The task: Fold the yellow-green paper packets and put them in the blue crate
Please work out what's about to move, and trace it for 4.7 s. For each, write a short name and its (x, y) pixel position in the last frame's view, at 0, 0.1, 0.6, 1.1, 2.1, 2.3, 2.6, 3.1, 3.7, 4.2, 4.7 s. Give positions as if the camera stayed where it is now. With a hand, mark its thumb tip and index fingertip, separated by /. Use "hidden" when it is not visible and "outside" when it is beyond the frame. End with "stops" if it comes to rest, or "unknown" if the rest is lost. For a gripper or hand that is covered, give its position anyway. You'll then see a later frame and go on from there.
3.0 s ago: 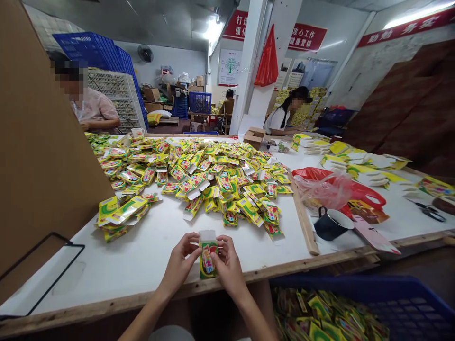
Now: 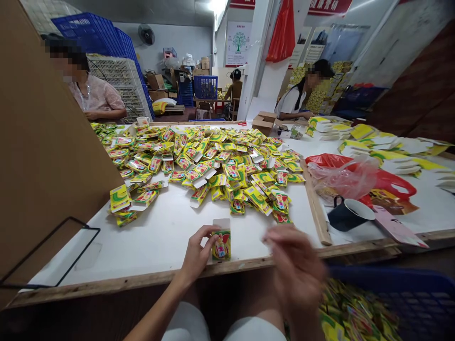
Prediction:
yellow-green paper packet: (200, 196) (200, 196) (200, 196) (200, 196) (201, 193) (201, 203) (213, 247) (224, 247) (224, 249) (223, 248) hidden
left hand: (217, 235)/(219, 230) (217, 236)/(222, 230) (217, 231)/(217, 225) (220, 231)/(220, 229) (199, 201)/(197, 202) (195, 208)/(196, 210) (198, 225)/(204, 224) (217, 235)/(219, 231) (219, 235)/(221, 232) (218, 239)/(222, 236) (237, 202)/(232, 189)
right hand: (252, 238)/(248, 230) (242, 234)/(240, 226) (232, 228)/(229, 227) (226, 228)/(223, 229) (321, 266)/(316, 259) (267, 249)/(262, 248) (234, 234)/(231, 229) (227, 234)/(224, 229) (225, 232)/(223, 232) (225, 236)/(221, 236) (310, 285)/(303, 274)

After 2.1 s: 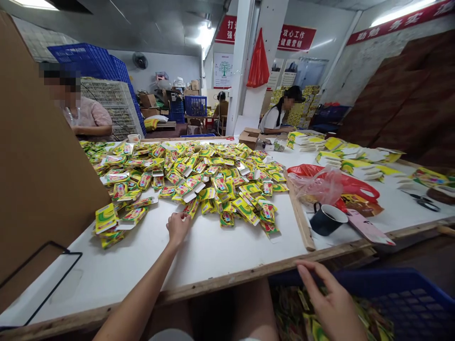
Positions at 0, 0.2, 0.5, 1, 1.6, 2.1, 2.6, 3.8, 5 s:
yellow-green paper packet: (191, 208) (190, 218) (201, 260) (210, 259) (210, 261) (209, 261) hidden hidden hidden
left hand: (189, 216)/(188, 218) (185, 224)/(186, 226) (188, 240)/(193, 240) (206, 249)/(208, 246) (207, 249)/(210, 246) (207, 253)/(211, 250) (225, 215)/(220, 202) (213, 250)/(214, 240) (210, 221)/(203, 214)
right hand: (300, 271)/(297, 265) (252, 259)/(248, 258) (222, 247)/(219, 243) (216, 247)/(212, 243) (213, 246)/(211, 246) (213, 250)/(209, 250) (294, 293)/(289, 283) (222, 240)/(221, 233) (296, 281)/(293, 274)

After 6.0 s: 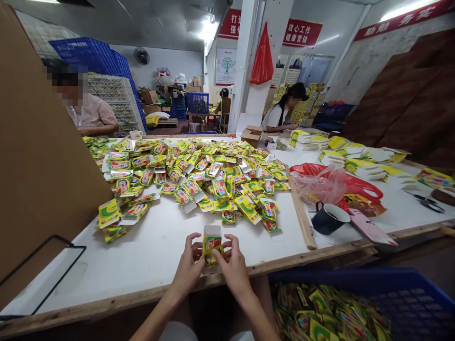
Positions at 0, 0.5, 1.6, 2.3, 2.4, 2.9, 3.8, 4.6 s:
yellow-green paper packet: (212, 248) (205, 257) (206, 256) (206, 259) (206, 258) (206, 257) hidden hidden
yellow-green paper packet: (205, 205) (205, 205) (205, 205) (205, 205) (205, 205) (205, 205) (208, 235) (203, 259)
left hand: (205, 255)/(201, 237) (195, 259)/(192, 245) (202, 263)/(199, 244) (201, 255)/(203, 246) (200, 250)/(201, 243) (204, 243)/(205, 242) (205, 229)/(207, 220) (200, 248)/(203, 245)
right hand: (219, 249)/(225, 237) (230, 267)/(223, 265) (214, 242)/(210, 246) (214, 247)/(209, 245) (214, 243)/(211, 236) (211, 241)/(209, 242) (242, 250)/(239, 245) (207, 246)/(204, 244)

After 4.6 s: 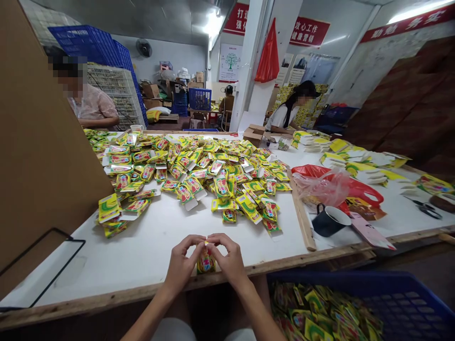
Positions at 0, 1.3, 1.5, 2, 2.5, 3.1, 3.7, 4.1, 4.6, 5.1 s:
yellow-green paper packet: (223, 204) (216, 240) (212, 250) (208, 253) (207, 256) (207, 257) hidden hidden hidden hidden
yellow-green paper packet: (221, 188) (221, 188) (221, 188) (221, 188) (221, 188) (221, 188) (217, 218) (213, 251) stops
left hand: (204, 246)/(206, 243) (211, 243)/(207, 232) (210, 257)/(206, 233) (207, 251)/(206, 235) (206, 245)/(207, 241) (205, 245)/(208, 242) (212, 222)/(206, 211) (211, 253)/(210, 232) (209, 242)/(210, 235) (210, 237)/(209, 237)
right hand: (211, 244)/(208, 242) (231, 239)/(232, 232) (224, 241)/(226, 233) (217, 240)/(213, 234) (213, 241)/(209, 238) (212, 242)/(209, 242) (244, 240)/(244, 239) (222, 242)/(221, 234) (217, 238)/(215, 235) (215, 233)/(214, 236)

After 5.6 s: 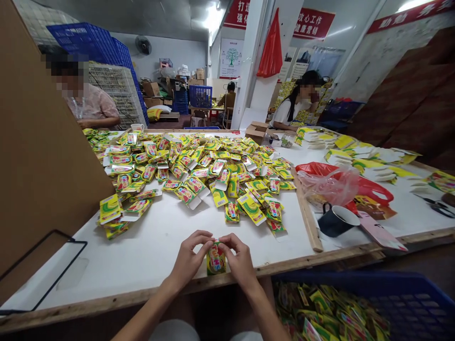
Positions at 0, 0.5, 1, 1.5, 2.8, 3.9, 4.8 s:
yellow-green paper packet: (186, 193) (185, 195) (212, 257) (207, 259) hidden hidden hidden
yellow-green paper packet: (232, 213) (232, 213) (232, 213) (232, 213) (232, 213) (213, 257) (209, 259)
left hand: (210, 242)/(214, 241) (187, 207)/(194, 194) (210, 248)/(206, 235) (205, 245)/(203, 237) (227, 228)/(223, 214) (212, 248)/(211, 242) (208, 246)/(209, 242)
right hand: (225, 244)/(223, 245) (271, 269)/(268, 268) (218, 243)/(222, 237) (214, 240)/(212, 236) (262, 242)/(260, 236) (221, 239)/(218, 239) (213, 243)/(212, 243)

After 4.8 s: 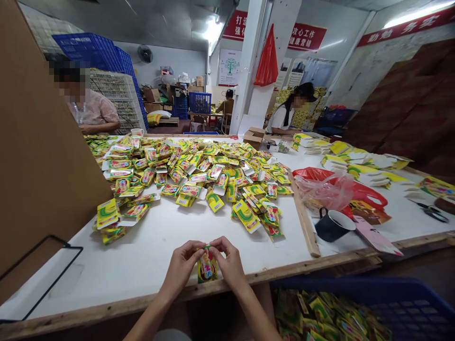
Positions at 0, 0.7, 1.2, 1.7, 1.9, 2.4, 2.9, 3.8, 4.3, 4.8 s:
yellow-green paper packet: (246, 216) (236, 222) (209, 262) (207, 264) (206, 264) (207, 266) (207, 265) hidden hidden hidden
yellow-green paper packet: (134, 213) (134, 213) (134, 213) (134, 213) (134, 213) (134, 213) (134, 213) (156, 224) (202, 260) (207, 258)
left hand: (205, 251)/(206, 248) (204, 257)/(203, 243) (209, 255)/(202, 244) (204, 252)/(205, 245) (204, 252)/(205, 249) (205, 250)/(207, 247) (204, 253)/(205, 249) (156, 227)/(157, 226) (196, 252)/(199, 256) (204, 253)/(200, 240)
right hand: (211, 248)/(210, 248) (236, 236)/(232, 228) (221, 251)/(222, 243) (214, 245)/(210, 248) (213, 244)/(210, 249) (211, 246)/(210, 248) (211, 250)/(211, 251) (246, 258)/(243, 256) (207, 257)/(207, 249) (215, 253)/(218, 243)

